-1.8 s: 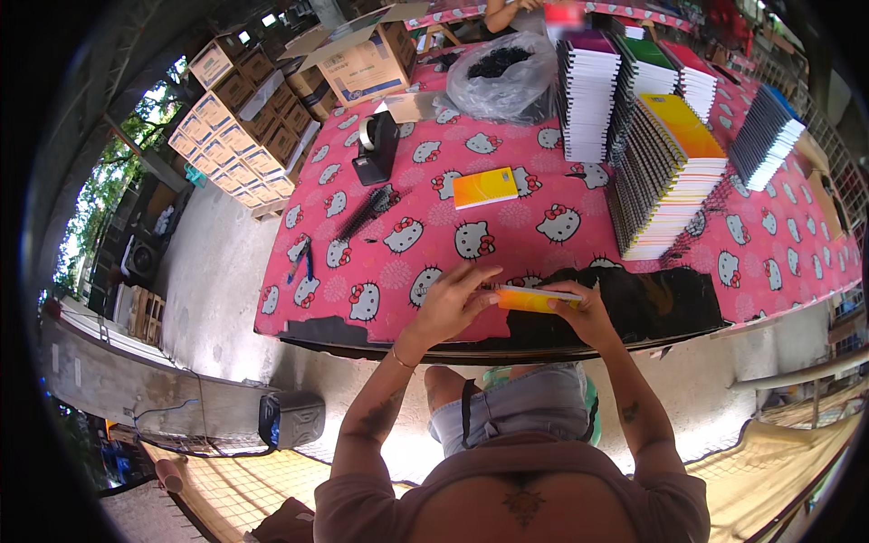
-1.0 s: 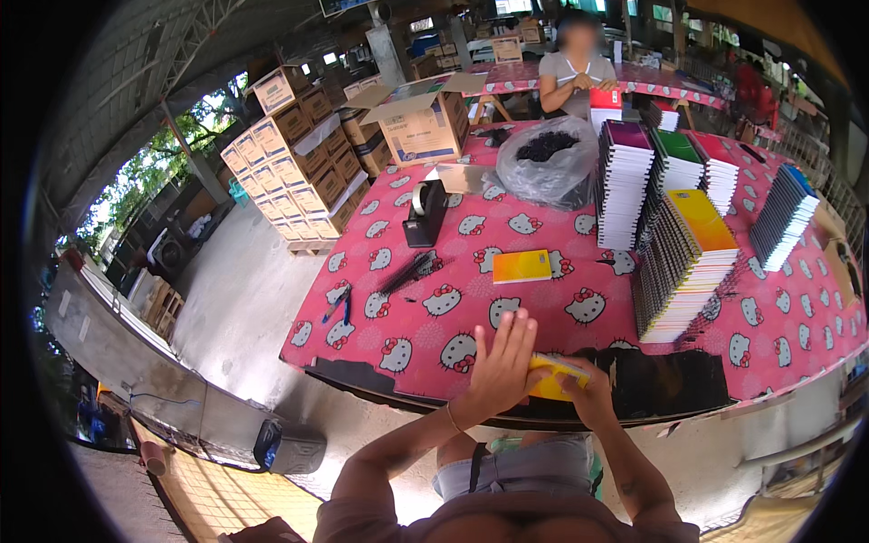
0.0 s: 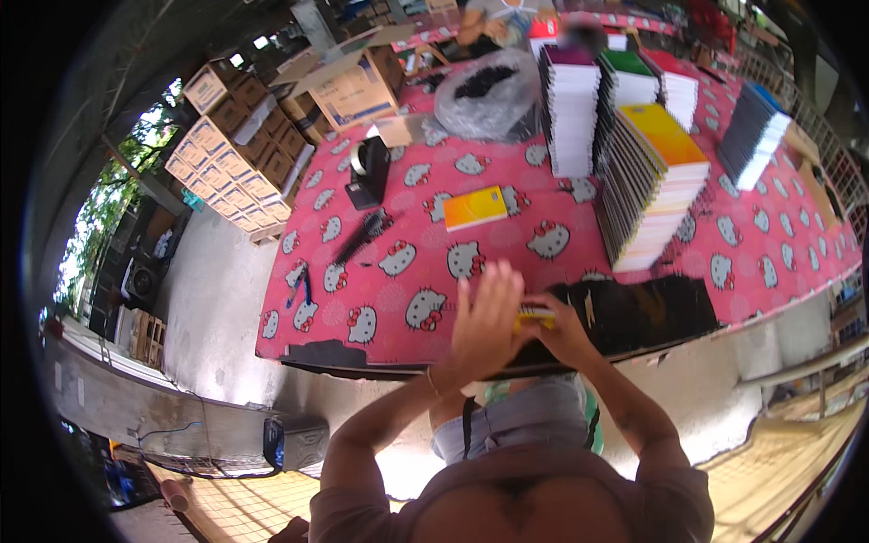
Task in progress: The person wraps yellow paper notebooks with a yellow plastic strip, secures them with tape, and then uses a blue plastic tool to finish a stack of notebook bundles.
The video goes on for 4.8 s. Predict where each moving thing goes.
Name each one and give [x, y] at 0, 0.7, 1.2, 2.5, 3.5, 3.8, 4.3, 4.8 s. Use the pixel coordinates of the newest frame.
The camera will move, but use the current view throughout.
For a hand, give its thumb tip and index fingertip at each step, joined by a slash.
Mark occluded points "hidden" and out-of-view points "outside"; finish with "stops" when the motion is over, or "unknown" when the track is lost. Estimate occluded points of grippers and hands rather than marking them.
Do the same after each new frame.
yellow-orange notebook: [532, 318] [508, 320] [517, 326] [670, 137] [663, 134] stops
yellow-orange notebook: [475, 206] [475, 206] [475, 206] [475, 206] [541, 306] [535, 306] stops
black spiral coil: hidden hidden hidden hidden hidden hidden [417, 263] [472, 301]
left hand: [536, 331]/[515, 278] [545, 354]/[535, 313] [535, 326]/[540, 310] [634, 153]/[651, 140] [513, 283]/[518, 272] [368, 238]/[362, 233] [422, 261]/[427, 247] [477, 305]/[478, 296]
right hand: [525, 323]/[524, 302] [528, 327]/[523, 311] [559, 322]/[554, 313] [679, 173]/[694, 145] [555, 310]/[560, 292] [547, 311]/[549, 305] [542, 315]/[537, 299] [538, 314]/[534, 299]

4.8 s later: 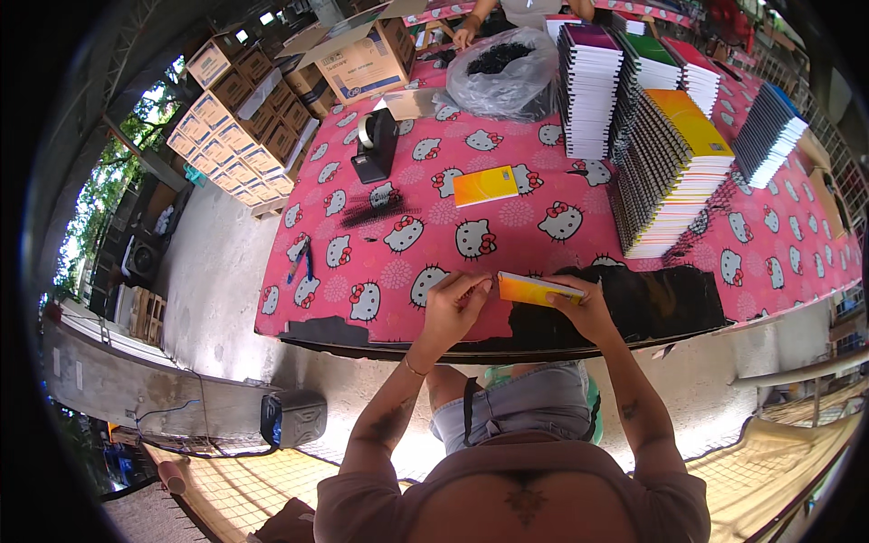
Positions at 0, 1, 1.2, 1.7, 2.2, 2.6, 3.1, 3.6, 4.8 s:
yellow-orange notebook: [539, 292] [539, 296] [540, 296] [535, 305] [532, 301] [533, 308] [515, 304] [517, 305] [591, 240]
black spiral coil: [482, 281] [498, 275] [499, 279] [491, 289] [519, 281] [515, 293] [503, 297] [511, 299] [614, 258]
left hand: [487, 285]/[488, 276] [507, 285]/[505, 257] [506, 290]/[509, 274] [506, 306]/[504, 290] [521, 311]/[497, 257] [535, 345]/[527, 297] [543, 367]/[540, 322] [553, 346]/[548, 298] [587, 277]/[595, 249]
right hand: [548, 297]/[544, 282] [548, 298]/[543, 284] [549, 300]/[542, 284] [542, 308]/[534, 291] [534, 305]/[528, 289] [537, 313]/[529, 298] [533, 312]/[526, 295] [533, 312]/[529, 296] [595, 287]/[606, 244]

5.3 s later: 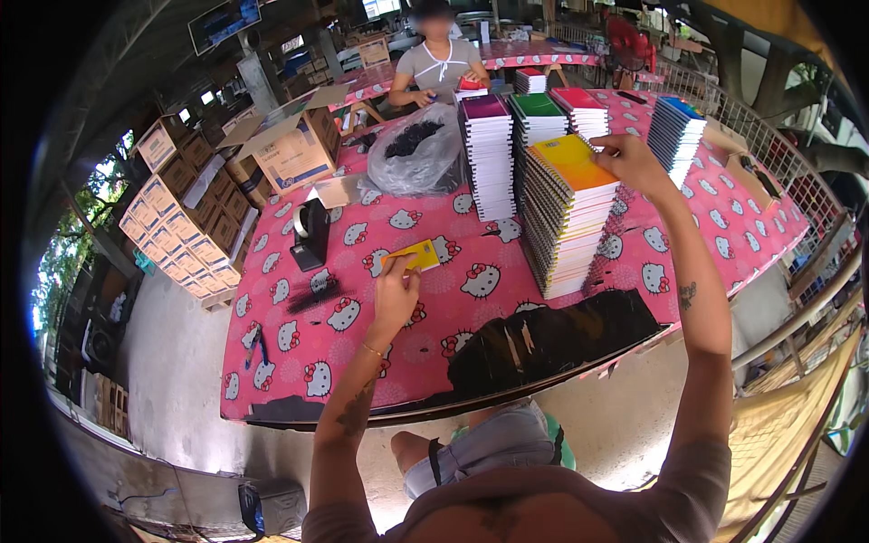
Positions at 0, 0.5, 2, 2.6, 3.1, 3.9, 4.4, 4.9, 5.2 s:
yellow-orange notebook: [411, 258] [436, 279] [460, 354] [457, 354] [454, 358] [456, 361] [452, 361] [450, 354] [451, 353]
black spiral coil: hidden hidden [417, 362] [400, 359] [411, 354] [423, 352] [429, 348] stops
left hand: [417, 270]/[415, 256] [446, 293]/[433, 270] [399, 359]/[403, 349] [404, 361]/[400, 350] [426, 360]/[409, 328] [427, 367]/[425, 343] [461, 406]/[446, 367] [480, 398]/[462, 347] [484, 401]/[467, 360]
right hand: [595, 158]/[594, 145] [577, 255]/[574, 219] [472, 352]/[476, 338] [466, 356]/[463, 346] [466, 356]/[461, 345] [467, 357]/[462, 348] [460, 358]/[453, 342] [462, 355]/[457, 321] [466, 352]/[465, 332]

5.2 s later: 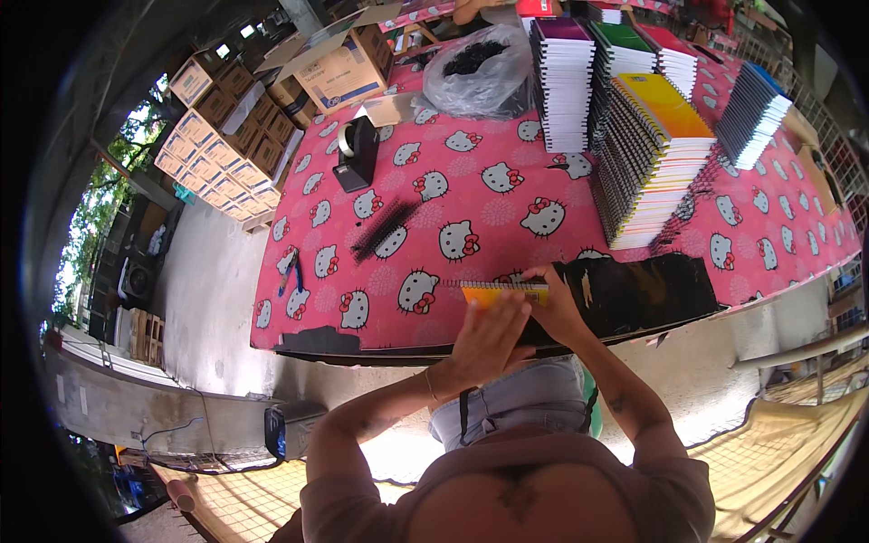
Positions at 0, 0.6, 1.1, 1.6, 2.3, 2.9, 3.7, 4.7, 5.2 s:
yellow-orange notebook: [505, 295] [498, 300] [517, 301] [551, 262] [668, 104] [667, 105] [573, 95] [569, 104] [534, 114]
tall stack of yellow spiral notebooks: [649, 166] [649, 166] [649, 166] [649, 166] [649, 166] [650, 162] [560, 153] [564, 162] [534, 173]
blue-handled cutting pliers: [291, 271] [291, 271] [291, 271] [291, 271] [291, 271] [291, 271] [291, 271] [402, 233] [463, 204]
black spiral coil: [489, 284] [489, 291] [515, 291] [551, 257] [641, 107] hidden hidden hidden hidden
left hand: [532, 353]/[522, 306] [540, 341]/[528, 290] [528, 299]/[527, 288] [525, 277]/[532, 260] [623, 102]/[641, 81] [600, 176]/[587, 187] [527, 203]/[510, 220] [399, 223]/[410, 207] [450, 176]/[483, 173]
right hand: [521, 294]/[523, 272] [518, 308]/[513, 291] [551, 299]/[547, 291] [576, 275]/[583, 253] [720, 129]/[707, 109] [667, 193]/[640, 192] [593, 156]/[571, 160] [582, 164]/[561, 173] [477, 129]/[442, 100]

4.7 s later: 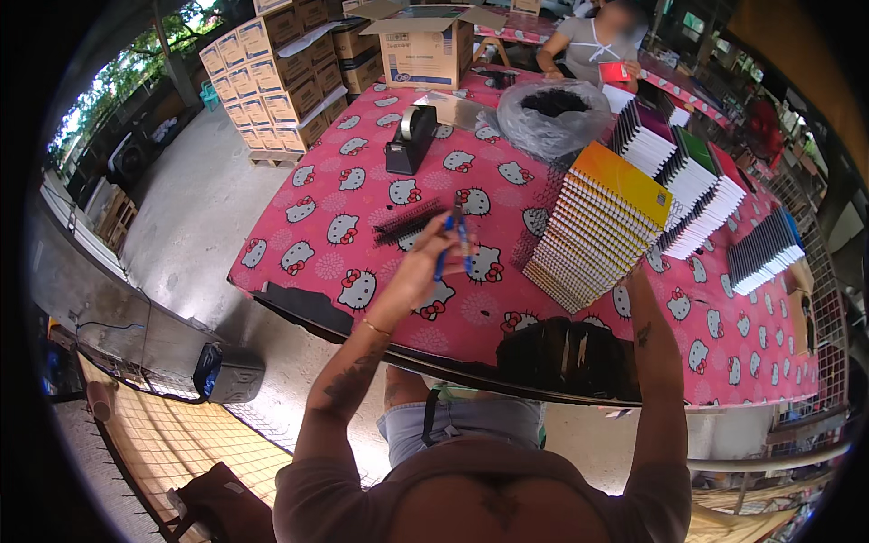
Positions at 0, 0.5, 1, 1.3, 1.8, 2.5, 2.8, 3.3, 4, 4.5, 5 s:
blue-handled cutting pliers: [455, 240] [542, 244] [551, 243] [570, 231] [564, 237] [565, 239] [557, 233] [563, 247] [556, 242] [557, 250] [556, 257]
left hand: [449, 228]/[461, 216] [531, 211]/[554, 219] [544, 215]/[564, 228] [561, 195]/[580, 210] [556, 204]/[572, 219] [557, 207]/[569, 222] [559, 205]/[571, 223] [557, 215]/[568, 229] [553, 213]/[564, 229] [552, 222]/[562, 239] [549, 230]/[560, 247]
right hand: [611, 239]/[589, 239] [573, 183]/[554, 143] [567, 165]/[557, 149] [568, 164]/[566, 157] [558, 165]/[555, 153] [555, 177]/[549, 168] [557, 179]/[552, 170] [555, 188]/[548, 177] [552, 191]/[544, 184] [538, 193]/[550, 182] [543, 200]/[552, 180]

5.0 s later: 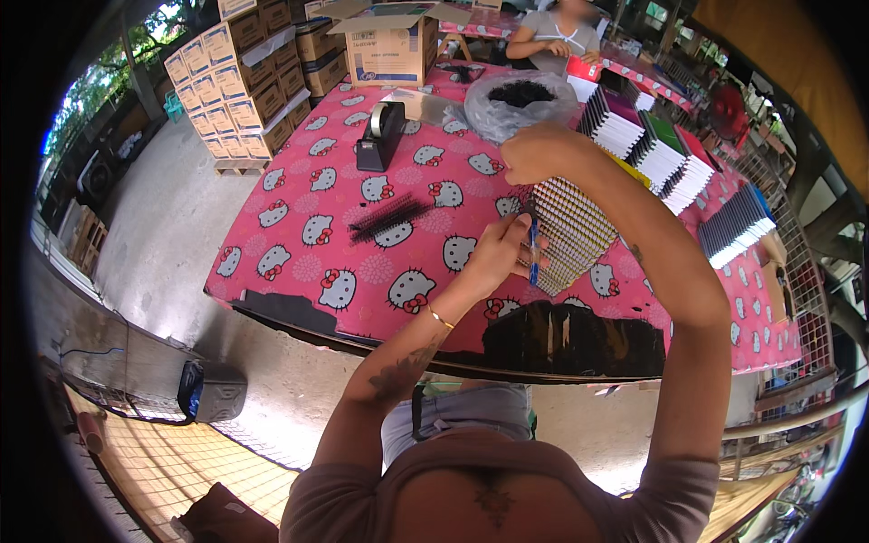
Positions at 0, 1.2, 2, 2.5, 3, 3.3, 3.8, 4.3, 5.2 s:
blue-handled cutting pliers: [534, 240] [526, 246] [522, 248] [521, 252] [521, 259] [522, 266] [513, 260] [515, 266] [512, 270]
left hand: [524, 214]/[535, 231] [520, 222]/[529, 236] [520, 225]/[526, 238] [517, 229]/[523, 242] [516, 236]/[522, 248] [520, 245]/[526, 257] [516, 240]/[522, 252] [512, 243]/[518, 254] [515, 249]/[521, 261]
right hand: [516, 187]/[523, 167] [515, 191]/[510, 188] [516, 196]/[512, 195] [512, 202]/[509, 200] [516, 207]/[513, 205] [506, 204]/[503, 199] [513, 219]/[510, 210] [511, 224]/[509, 215] [505, 217]/[500, 215]

